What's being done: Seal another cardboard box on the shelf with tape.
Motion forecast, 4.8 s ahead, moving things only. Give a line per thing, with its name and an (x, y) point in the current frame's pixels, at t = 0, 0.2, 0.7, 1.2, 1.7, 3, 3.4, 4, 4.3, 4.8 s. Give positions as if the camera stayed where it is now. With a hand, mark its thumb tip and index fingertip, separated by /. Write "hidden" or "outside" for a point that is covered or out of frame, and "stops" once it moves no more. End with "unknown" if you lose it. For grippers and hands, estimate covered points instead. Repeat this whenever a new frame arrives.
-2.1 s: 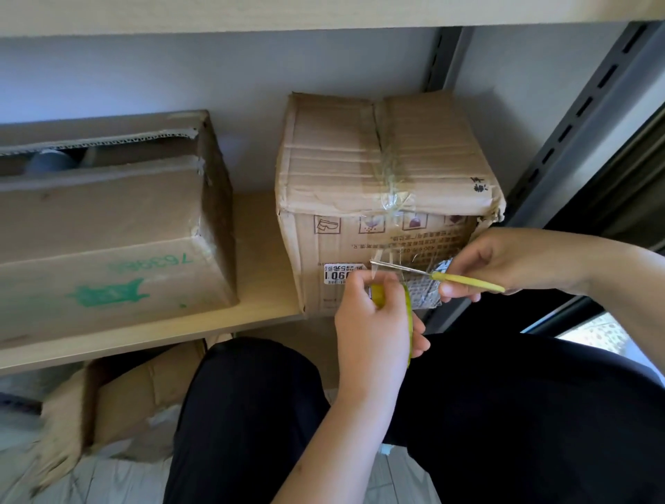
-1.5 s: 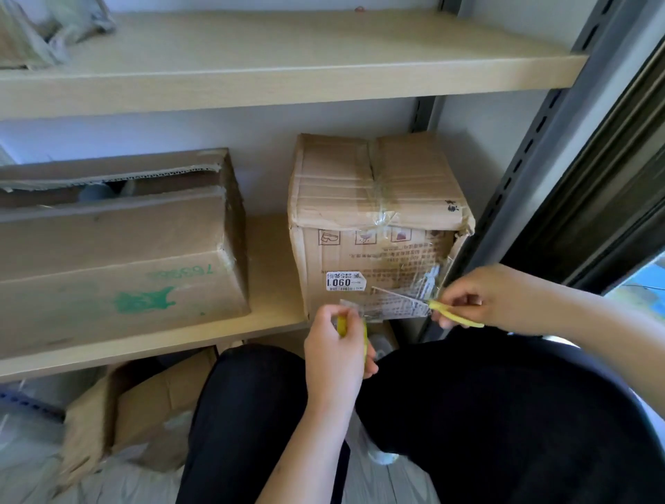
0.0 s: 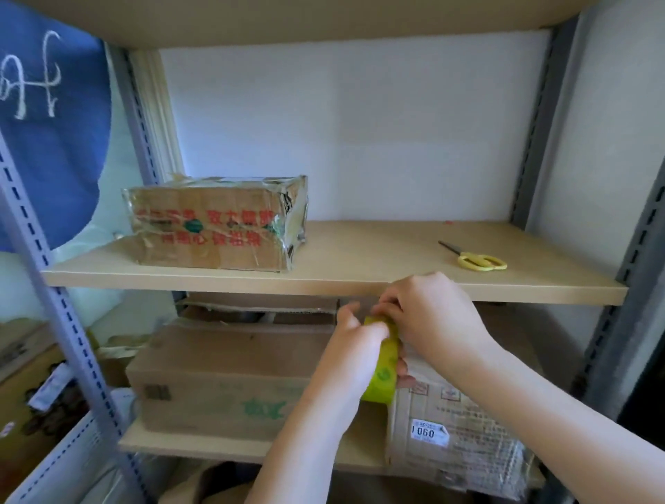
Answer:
yellow-green tape roll: (380, 361) (359, 351) (354, 329) stops
cardboard box with white 1060 label: (462, 405) (462, 405) (462, 405) (466, 390) (478, 396) (454, 428) (465, 436) (450, 395) (465, 392) (487, 394)
left hand: (386, 328)/(374, 306) (365, 311)/(369, 318) (354, 284)/(353, 294) (400, 376)/(388, 345) (404, 386)/(426, 383) (409, 335)/(391, 350) (405, 348)/(382, 359) (461, 399)/(386, 391) (388, 352)/(382, 347) (368, 323)/(379, 327)
right hand: (379, 298)/(380, 306) (365, 264)/(357, 274) (339, 262)/(350, 233) (459, 384)/(453, 349) (499, 376)/(474, 382) (502, 374)/(539, 365) (539, 385)/(538, 379) (537, 369)/(539, 360) (560, 393)/(552, 387) (355, 286)/(366, 313)

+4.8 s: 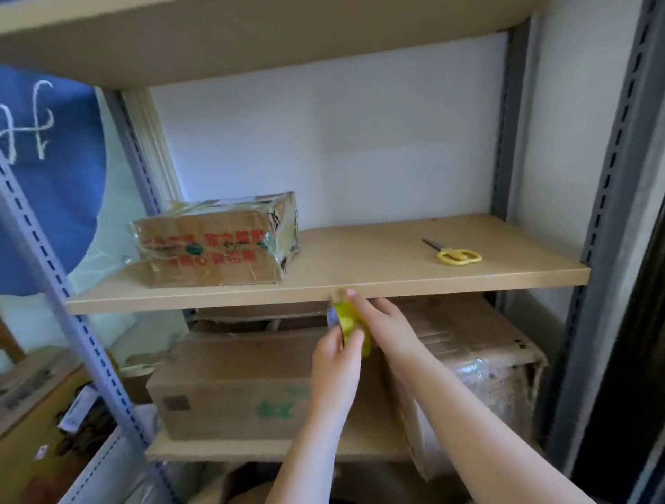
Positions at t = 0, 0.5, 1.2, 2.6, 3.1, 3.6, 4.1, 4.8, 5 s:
yellow-green tape roll: (349, 325) (356, 337) (514, 431) (495, 396) (388, 416) (371, 371) (378, 387) (371, 374) (372, 376)
cardboard box with white 1060 label: (473, 374) (473, 374) (473, 374) (450, 354) (442, 367) (446, 364) (446, 367) (452, 382) (457, 380)
left hand: (357, 322)/(368, 325) (389, 342)/(383, 394) (579, 456)/(540, 452) (531, 420)/(503, 418) (429, 435)/(397, 437) (401, 374)/(382, 386) (388, 412)/(370, 414) (392, 387)/(369, 388) (383, 393)/(375, 392)
right hand: (343, 290)/(356, 313) (363, 288)/(353, 299) (533, 400)/(520, 403) (508, 357)/(504, 336) (515, 355)/(505, 346) (515, 358)/(510, 350) (412, 379)/(401, 347) (489, 404)/(459, 379) (440, 412)/(438, 344)

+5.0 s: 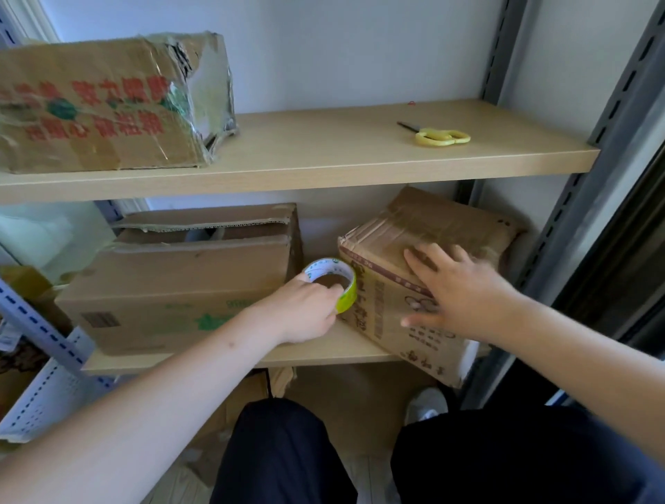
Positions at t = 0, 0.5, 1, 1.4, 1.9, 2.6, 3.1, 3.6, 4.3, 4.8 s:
yellow-green tape roll: (330, 285) (325, 265) (346, 255) (350, 291) (336, 282) (348, 268) (330, 268) (325, 247) (334, 301) (318, 277)
cardboard box with white 1060 label: (426, 283) (430, 283) (438, 291) (458, 300) (459, 307) (428, 275) (434, 279) (436, 285) (433, 282) (432, 289)
left hand: (341, 301)/(332, 301) (336, 289)/(317, 288) (350, 277)/(365, 277) (359, 314)/(342, 316) (333, 308)/(323, 308) (373, 288)/(354, 288) (347, 285)/(323, 283) (349, 262)/(324, 261) (336, 323)/(328, 317) (356, 306)/(316, 301)
right hand: (402, 318)/(405, 248) (445, 311)/(423, 261) (460, 328)/(437, 280) (379, 327)/(367, 269) (418, 348)/(381, 314) (393, 301)/(398, 235) (449, 312)/(428, 251) (469, 315)/(437, 266) (364, 310)/(358, 255) (381, 325)/(377, 271)

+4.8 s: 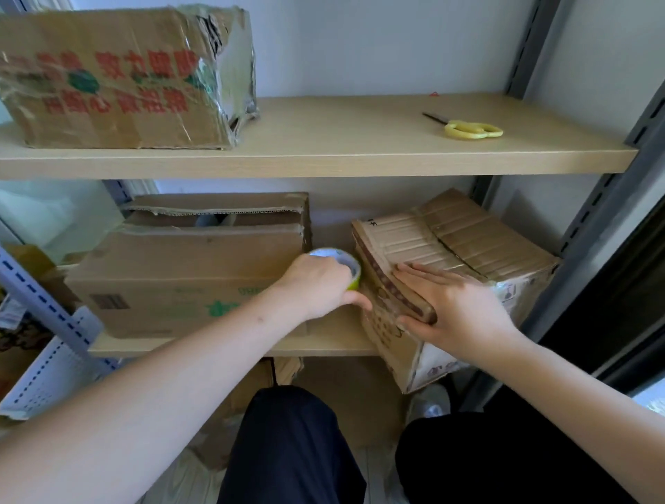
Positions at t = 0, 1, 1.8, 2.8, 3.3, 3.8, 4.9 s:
yellow-handled scissors: (459, 127) (459, 127) (459, 127) (459, 127) (457, 126) (442, 125) (415, 275)
yellow-green tape roll: (335, 268) (337, 248) (355, 234) (353, 260) (355, 267) (353, 271) (337, 272)
cardboard box with white 1060 label: (452, 286) (446, 262) (452, 263) (454, 279) (452, 280) (452, 280) (454, 290)
left hand: (373, 300)/(331, 293) (367, 264)/(335, 261) (367, 259)/(362, 267) (390, 277)/(374, 296) (368, 291)/(351, 291) (374, 292)/(356, 294) (353, 295)/(329, 295)
right hand: (398, 319)/(395, 265) (499, 289)/(473, 252) (417, 295)/(409, 225) (465, 304)/(429, 257) (448, 122)/(470, 125) (446, 121)/(481, 123) (417, 301)/(425, 267)

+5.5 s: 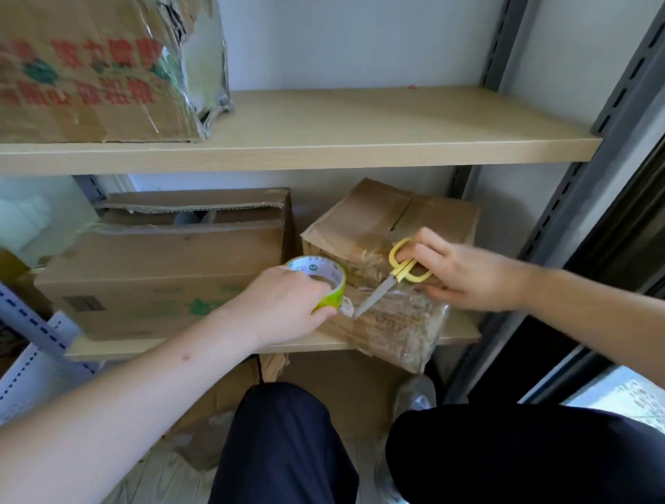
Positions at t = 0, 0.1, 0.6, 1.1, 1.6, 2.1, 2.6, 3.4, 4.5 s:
yellow-handled scissors: (399, 273) (428, 253) (461, 251) (481, 246) (354, 332) (326, 303) (321, 280) (301, 317) (375, 279)
yellow-green tape roll: (316, 283) (345, 278) (288, 257) (296, 224) (284, 220) (296, 229) (300, 234) (275, 223) hidden
cardboard box with white 1060 label: (390, 270) (400, 257) (421, 254) (419, 254) (412, 258) stops
left hand: (340, 302)/(323, 299) (374, 300)/(354, 289) (318, 272)/(296, 273) (329, 240)/(315, 235) (314, 239)/(319, 208) (313, 242)/(311, 249) (312, 240)/(308, 246) (317, 233)/(312, 226) (299, 188)/(302, 193)
right hand: (420, 287)/(400, 257) (438, 271)/(426, 241) (466, 268)/(459, 242) (477, 254)/(487, 238) (351, 340)/(343, 346) (308, 302)/(317, 309) (307, 274)/(312, 302) (282, 311)/(291, 333) (368, 298)/(388, 281)

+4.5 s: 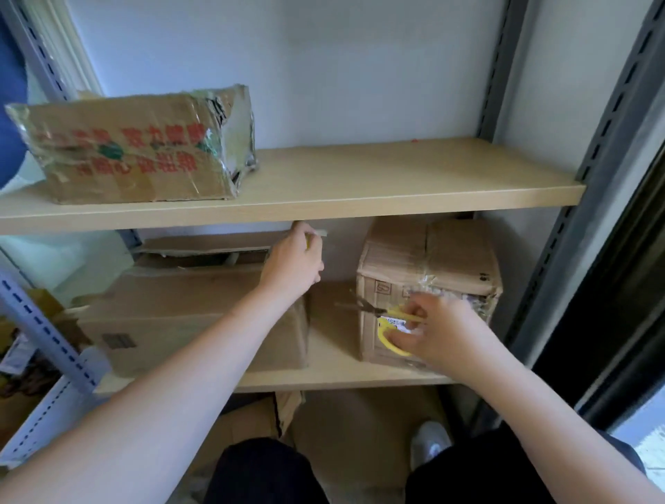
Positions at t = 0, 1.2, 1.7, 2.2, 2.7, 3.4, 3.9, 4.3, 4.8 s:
yellow-handled scissors: (387, 316) (411, 179) stops
yellow-green tape roll: hidden (310, 273) (309, 259) (298, 254) stops
cardboard box with white 1060 label: (428, 289) (428, 289) (428, 289) (428, 289) (428, 289) (430, 285) (430, 286) (427, 293) (459, 348)
left hand: (315, 233)/(317, 237) (312, 216)/(304, 228) (292, 213)/(293, 222) (280, 284)/(280, 271) (373, 281)/(373, 289) (382, 283)/(385, 256) (390, 286)/(354, 257) (389, 305)/(377, 322) (409, 341)/(404, 310)
right hand: (381, 334)/(399, 317) (316, 200)/(311, 205) (294, 188)/(301, 161) (429, 254)/(413, 268) (483, 294)/(494, 278) (473, 293)/(486, 258) (471, 288)/(498, 265) (463, 296)/(483, 289) (503, 284)/(515, 315)

